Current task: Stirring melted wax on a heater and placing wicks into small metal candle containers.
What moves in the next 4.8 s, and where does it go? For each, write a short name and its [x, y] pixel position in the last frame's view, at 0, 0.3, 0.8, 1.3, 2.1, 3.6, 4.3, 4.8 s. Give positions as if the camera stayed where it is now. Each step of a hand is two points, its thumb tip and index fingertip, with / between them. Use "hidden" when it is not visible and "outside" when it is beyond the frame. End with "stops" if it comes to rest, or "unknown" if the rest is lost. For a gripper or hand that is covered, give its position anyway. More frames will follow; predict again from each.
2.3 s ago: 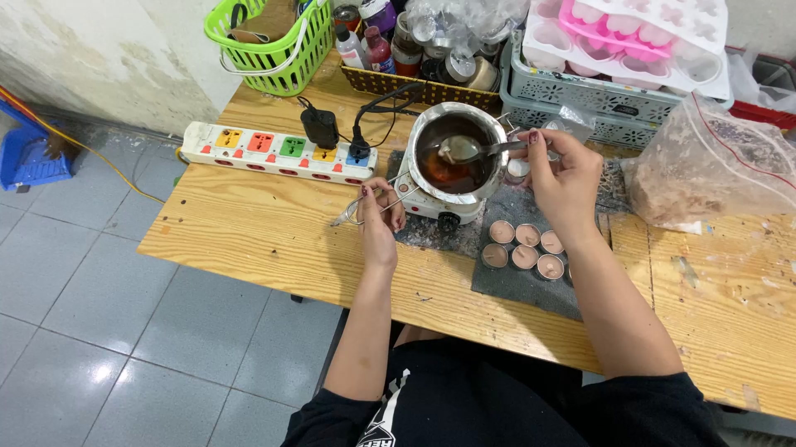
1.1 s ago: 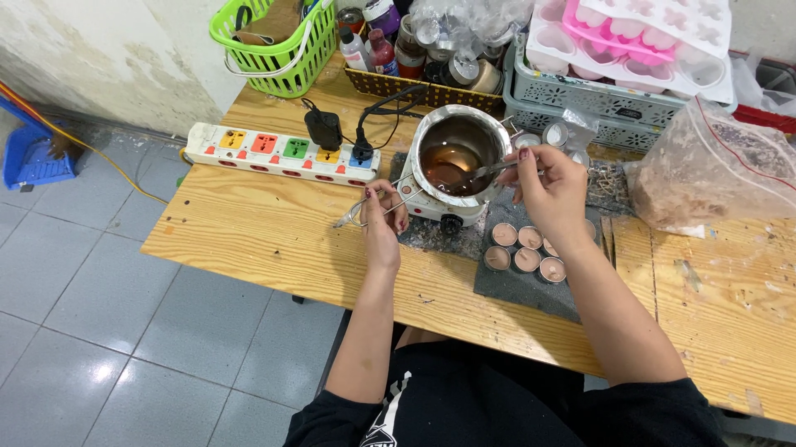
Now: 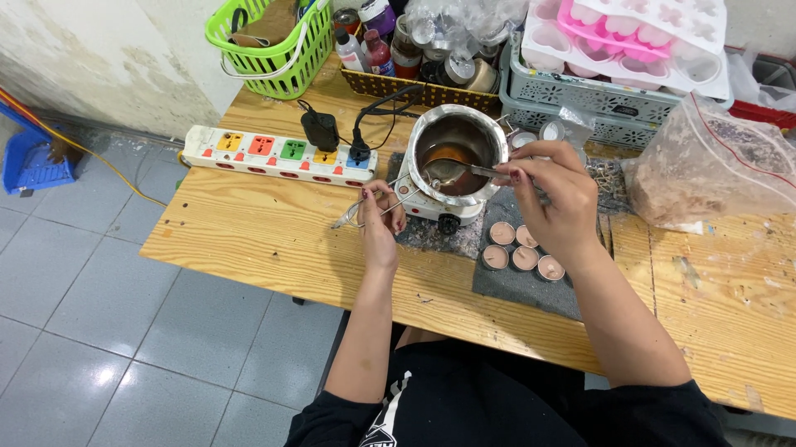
metal spoon: [476, 170] [476, 170] [479, 172] [480, 164] [488, 148] [496, 152] stops
metal tweezers: [607, 236] [607, 236] hidden hidden hidden [606, 241] [544, 244] [434, 241]
left hand: [363, 189]/[389, 196] [363, 190]/[389, 195] [362, 190]/[388, 194] [362, 190]/[388, 193] [363, 190]/[387, 192] [382, 186]/[384, 173] [387, 204]/[376, 184] [383, 209]/[376, 186]
right hand: [512, 167]/[503, 163] [514, 170]/[504, 165] [510, 178]/[508, 178] [530, 154]/[521, 154] [546, 139]/[531, 140] [605, 256]/[620, 259] [545, 251]/[540, 238] [449, 247]/[451, 241]

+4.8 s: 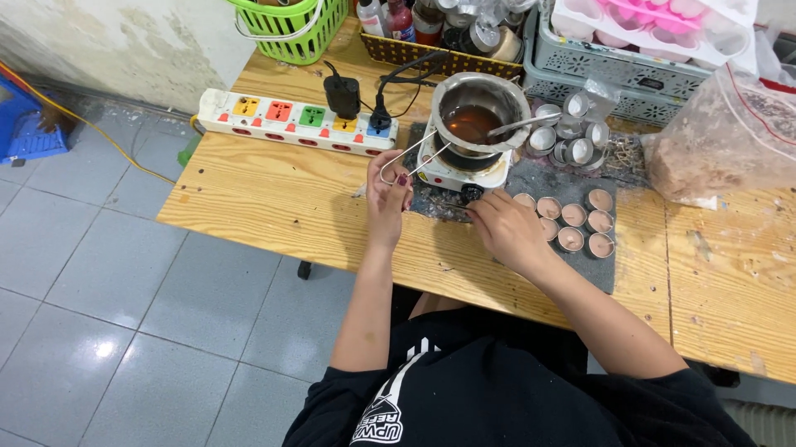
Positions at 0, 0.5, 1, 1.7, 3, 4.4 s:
metal tweezers: [458, 209] [596, 179] [709, 155] [706, 155] [659, 206] [659, 206]
left hand: [407, 175]/[399, 153] [405, 171]/[396, 152] [403, 171]/[396, 150] [401, 172]/[394, 150] [397, 137]/[413, 139] [385, 144]/[412, 147]
right hand: [471, 215]/[473, 210] [638, 203]/[636, 201] [661, 168]/[670, 174] [667, 175]/[671, 173] [535, 156]/[551, 116] [555, 126]/[543, 123]

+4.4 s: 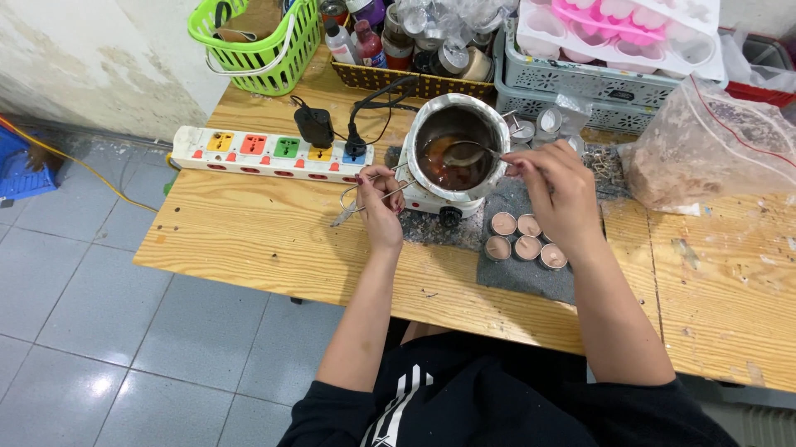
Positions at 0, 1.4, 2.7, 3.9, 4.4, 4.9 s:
metal spoon: [486, 153] [476, 172] [489, 176] [492, 143] [495, 131] [495, 131]
metal melting pot with wire handle: [456, 145] [453, 146] [451, 142] [444, 137] stops
left hand: [358, 177]/[387, 177] [358, 176]/[386, 177] [358, 175]/[386, 176] [379, 175]/[393, 176] [378, 185]/[385, 177] [384, 192]/[378, 176]
right hand: [524, 154]/[513, 152] [506, 168]/[491, 171] [524, 197]/[519, 193] [550, 161]/[544, 149] [612, 244]/[616, 242] [613, 237]/[620, 240]

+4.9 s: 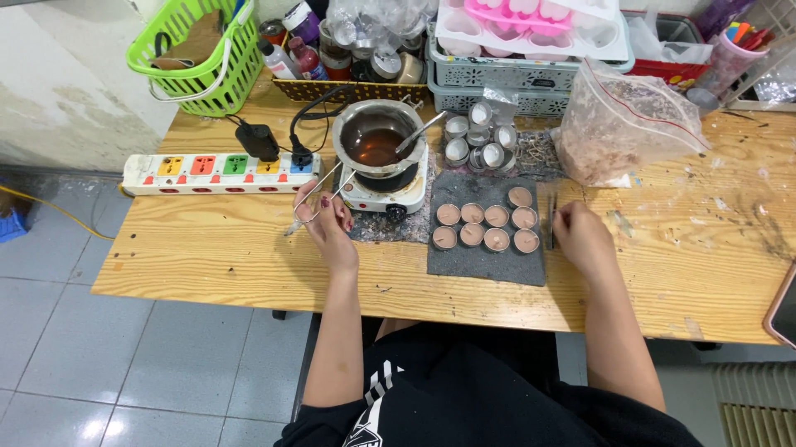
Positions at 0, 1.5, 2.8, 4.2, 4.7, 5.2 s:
metal melting pot with wire handle: [379, 137] [374, 135] [407, 132] stops
metal tweezers: [551, 220] [580, 172] [576, 186] [555, 179] [563, 192] [557, 197]
pink tealight candle in metal cup: [520, 197] [520, 197] [520, 193] [377, 144] [370, 150] [370, 150]
left hand: [323, 197]/[316, 183] [344, 201]/[323, 187] [503, 195]/[506, 191] [368, 143]/[365, 124] [515, 203]/[514, 191] [530, 211]/[521, 205]
right hand: [553, 217]/[561, 220] [580, 170]/[580, 167] [579, 190]/[578, 191] [567, 196]/[562, 210] [550, 214]/[554, 210] [549, 213]/[566, 221]

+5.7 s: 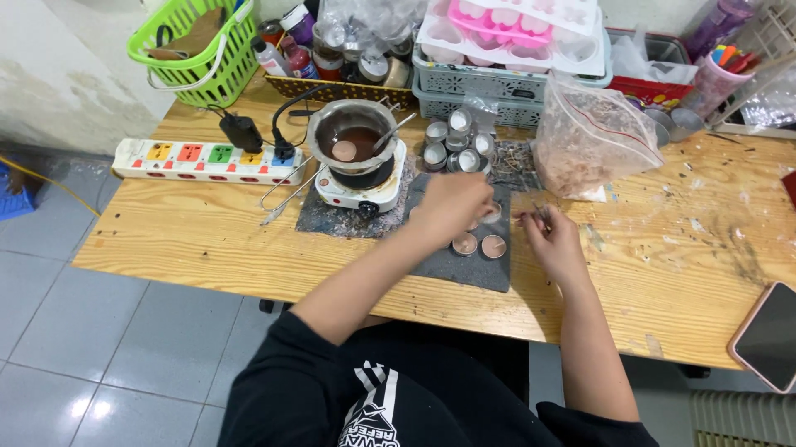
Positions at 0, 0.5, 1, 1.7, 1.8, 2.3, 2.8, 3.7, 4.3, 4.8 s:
metal spoon: [393, 130] [393, 130] [393, 130] [384, 141] [384, 138] [381, 124] [415, 142] [355, 234] [374, 241] [392, 242]
metal melting pot with wire handle: [352, 134] [352, 134] [352, 134] [341, 141] [343, 141] [351, 141] [359, 139] [374, 142] stops
metal tweezers: [539, 217] [529, 212] [502, 229] hidden hidden hidden [373, 229] stops
pink tealight candle in metal cup: [489, 212] [426, 186] [355, 157] [298, 166] stops
left hand: [484, 212]/[477, 207] [353, 112]/[355, 114] [359, 128]/[354, 123] [308, 202]/[288, 177] [309, 200]/[289, 177] [301, 197]/[284, 174] [292, 190]/[278, 167] [312, 235]/[312, 222] stops
right hand: [525, 220]/[535, 232] [528, 222]/[535, 229] [518, 222]/[526, 220] [380, 130]/[384, 124] [382, 128]/[381, 122] [403, 142]/[384, 128] [461, 155]/[448, 149] [392, 259]/[362, 244] [410, 266]/[385, 256] [423, 266]/[401, 261]

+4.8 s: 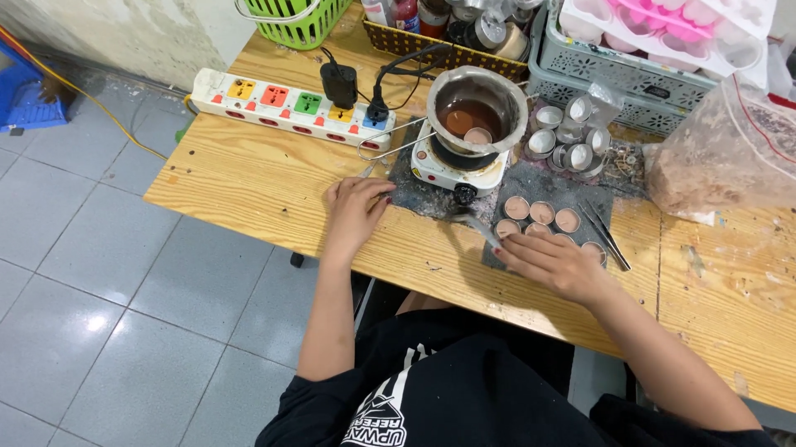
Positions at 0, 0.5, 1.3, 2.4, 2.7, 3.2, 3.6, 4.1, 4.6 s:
metal spoon: [479, 226] [492, 230] [506, 242] [501, 239] [498, 229] [481, 233] [477, 237] [464, 228] [466, 236]
left hand: [391, 202]/[393, 187] [388, 202]/[393, 188] [388, 204]/[395, 190] [387, 205]/[394, 189] [388, 206]/[394, 190] [386, 205]/[392, 189] [403, 211]/[402, 194] [410, 190]/[404, 184] [396, 188]/[398, 182]
right hand: [516, 259]/[496, 251] [528, 263]/[510, 256] [532, 275]/[522, 265] [527, 278]/[518, 266] [526, 265]/[512, 251] [514, 271]/[497, 256] [515, 271]/[500, 258] [491, 264]/[485, 249] [503, 267]/[483, 256]

